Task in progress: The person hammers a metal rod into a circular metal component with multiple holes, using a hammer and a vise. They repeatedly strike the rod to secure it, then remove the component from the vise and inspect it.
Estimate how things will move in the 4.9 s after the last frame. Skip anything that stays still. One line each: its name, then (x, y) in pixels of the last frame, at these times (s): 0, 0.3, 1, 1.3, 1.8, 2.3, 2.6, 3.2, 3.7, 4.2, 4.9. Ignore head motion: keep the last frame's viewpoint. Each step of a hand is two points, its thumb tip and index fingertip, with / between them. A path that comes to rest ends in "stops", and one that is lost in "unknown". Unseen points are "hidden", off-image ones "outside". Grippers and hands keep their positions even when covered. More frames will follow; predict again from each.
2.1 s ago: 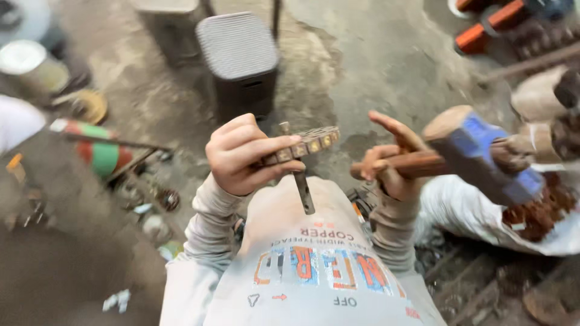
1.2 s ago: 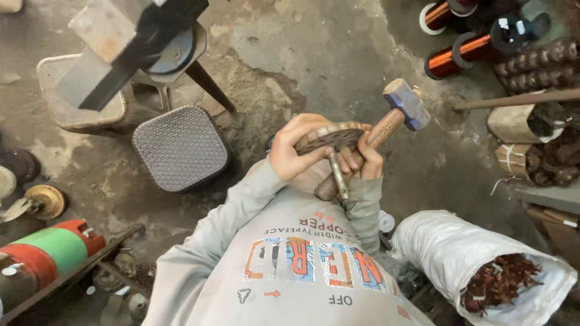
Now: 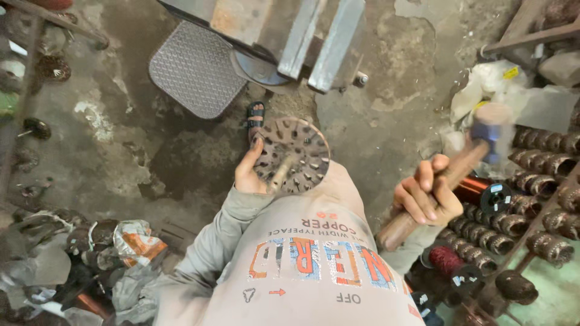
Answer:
slotted round metal stator with shaft: (290, 157) (240, 88) (246, 65) (245, 52) (242, 45) (241, 38) (243, 44) (246, 45) (245, 41) (248, 42) (251, 45)
blue-headed hammer with wooden handle: (458, 168) (465, 138) (281, 35) (271, 32) (339, 20) outside (290, 41) (278, 40) (320, 8) (322, 13) (294, 10)
left hand: (262, 143)/(278, 131) (222, 83)/(228, 70) (238, 45)/(223, 27) (234, 38)/(232, 30) (232, 27)/(229, 25) (230, 22)/(225, 19) (233, 25)/(225, 19) (237, 26)/(231, 22) (236, 25)/(230, 20) (238, 27)/(232, 21) (240, 29)/(235, 24)
right hand: (445, 180)/(441, 165) (397, 141)/(405, 142) (273, 77)/(292, 31) (267, 73)/(281, 25) (292, 49)/(313, 24) (297, 40)/outside (287, 69)/(306, 25) (279, 70)/(297, 29) (288, 30)/outside (303, 52)/(331, 6) (281, 43)/outside

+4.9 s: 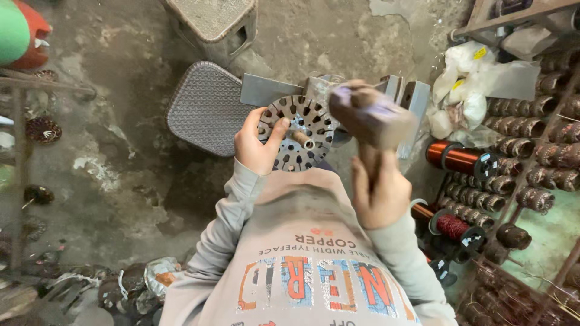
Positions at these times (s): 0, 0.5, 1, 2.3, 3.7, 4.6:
slotted round metal stator with shaft: (295, 133) (288, 126) (289, 130) (285, 123) (272, 114) (276, 115)
blue-headed hammer with wooden handle: (371, 136) (336, 127) (362, 132) (381, 115) (338, 120) (355, 128)
left hand: (286, 121)/(273, 110) (279, 128)/(270, 118) (281, 125)/(267, 107) (278, 120)/(265, 98) (262, 115)/(245, 98) (271, 104)/(263, 89)
right hand: (355, 161)/(381, 128) (333, 152)/(351, 118) (357, 160)/(384, 135) (380, 150)/(394, 114) (330, 148)/(342, 117) (351, 171)/(367, 134)

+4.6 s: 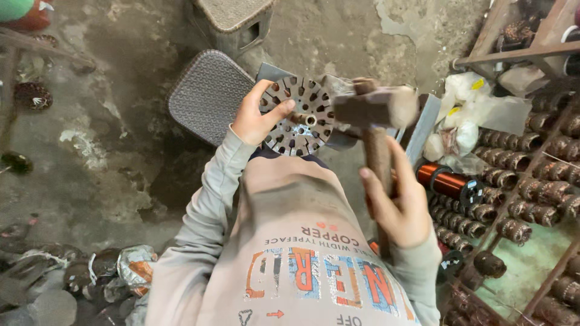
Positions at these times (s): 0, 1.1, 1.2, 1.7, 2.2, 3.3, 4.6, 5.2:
slotted round metal stator with shaft: (295, 116) (292, 117) (296, 113) (321, 132) (322, 134) (315, 131) (315, 125) (319, 130)
blue-headed hammer with wooden handle: (375, 136) (355, 151) (374, 145) (376, 160) (382, 150) (367, 163) (366, 125) (454, 158)
left hand: (293, 104)/(285, 89) (281, 114)/(269, 101) (288, 112)/(278, 98) (316, 122)/(307, 107) (316, 126)/(308, 104) (315, 123)/(301, 95) (311, 117)/(294, 87) (312, 127)/(307, 93)
right hand: (367, 178)/(386, 143) (345, 181)/(361, 147) (366, 182)/(385, 148) (368, 182)/(390, 157) (381, 179)/(402, 160) (362, 186)/(377, 162) (356, 160)/(376, 137) (444, 190)/(450, 162)

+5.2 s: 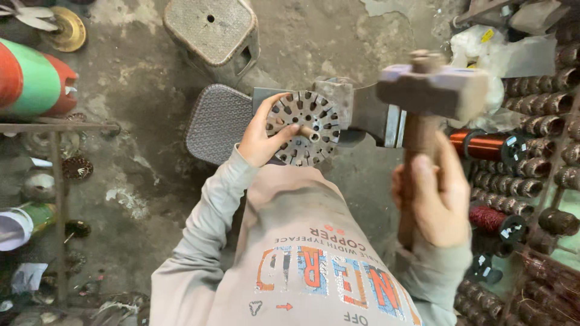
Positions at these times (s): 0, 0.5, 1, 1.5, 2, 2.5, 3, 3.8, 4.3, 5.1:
slotted round metal stator with shaft: (303, 129) (300, 123) (295, 130) (306, 130) (301, 125) (300, 127) (297, 123) (297, 124) (295, 124) (293, 117)
blue-headed hammer with wooden handle: (424, 125) (353, 131) (465, 137) (354, 131) (419, 126) (369, 139) (542, 221) (554, 127) (364, 137) (533, 204)
left hand: (294, 128)/(284, 98) (294, 119)/(275, 95) (289, 116)/(285, 91) (297, 112)/(286, 90) (291, 109)/(283, 86) (292, 110)/(285, 85) (294, 109)/(294, 83) (297, 109)/(300, 83) (295, 107)/(290, 78) (291, 107)/(276, 75)
right hand: (420, 159)/(425, 130) (346, 157)/(357, 133) (436, 184)/(437, 156) (345, 156)/(356, 136) (410, 164)/(407, 149) (357, 159)/(359, 152) (529, 208)/(510, 182) (510, 185)/(505, 156) (359, 160)/(358, 150) (449, 196)/(476, 175)

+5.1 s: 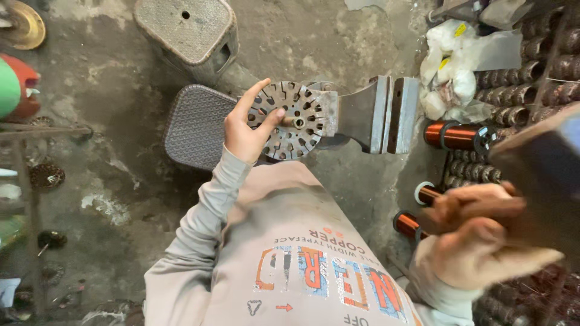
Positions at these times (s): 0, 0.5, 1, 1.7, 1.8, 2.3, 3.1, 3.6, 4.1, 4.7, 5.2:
slotted round metal stator with shaft: (285, 120) (293, 115) (291, 117) (292, 126) (287, 114) (292, 119) (257, 142) (207, 229) (214, 274) (198, 262) (204, 256)
blue-headed hammer with wooden handle: (526, 204) (376, 146) (352, 128) (360, 130) (366, 119) (357, 110) (353, 119) (251, 78) (236, 49) (241, 229) (210, 230)
left hand: (283, 110)/(267, 78) (291, 106)/(278, 75) (292, 107)/(294, 76) (292, 108)/(293, 74) (290, 106)/(290, 73) (293, 109)/(294, 75) (230, 101)/(251, 93) (148, 206)/(169, 181) (155, 274)/(174, 234) (153, 268)/(158, 241) (167, 263)/(168, 239)
right hand: (443, 197)/(469, 175) (375, 160)/(369, 154) (359, 149)/(374, 130) (357, 145)/(364, 129) (365, 149)/(366, 136) (365, 140)/(383, 119) (347, 140)/(350, 129) (250, 109)/(262, 94) (231, 72)/(240, 55) (256, 244)/(231, 224) (223, 247)/(204, 221)

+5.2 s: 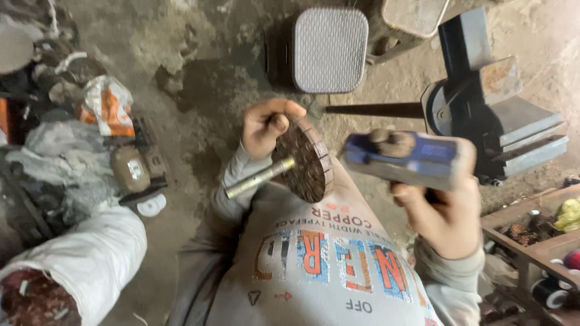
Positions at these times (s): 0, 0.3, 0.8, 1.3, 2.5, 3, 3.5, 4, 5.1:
slotted round metal stator with shaft: (303, 159) (305, 161) (310, 163) (304, 162) (316, 150) (290, 118) (187, 103) outside outside
blue-headed hammer with wooden handle: (408, 172) (398, 170) (435, 178) (389, 161) hidden hidden hidden outside outside
left hand: (284, 125)/(298, 113) (288, 126)/(301, 113) (304, 128)/(314, 118) (309, 137)/(313, 120) (301, 115)/(320, 108) (264, 91)/(281, 76) (166, 98)/(178, 81) outside/(136, 1) outside
right hand: (396, 191)/(407, 160) (385, 182)/(391, 156) (415, 184)/(424, 150) (381, 180)/(387, 159) (368, 150)/(371, 155) (355, 138)/(358, 139) (317, 87)/(319, 84) outside outside

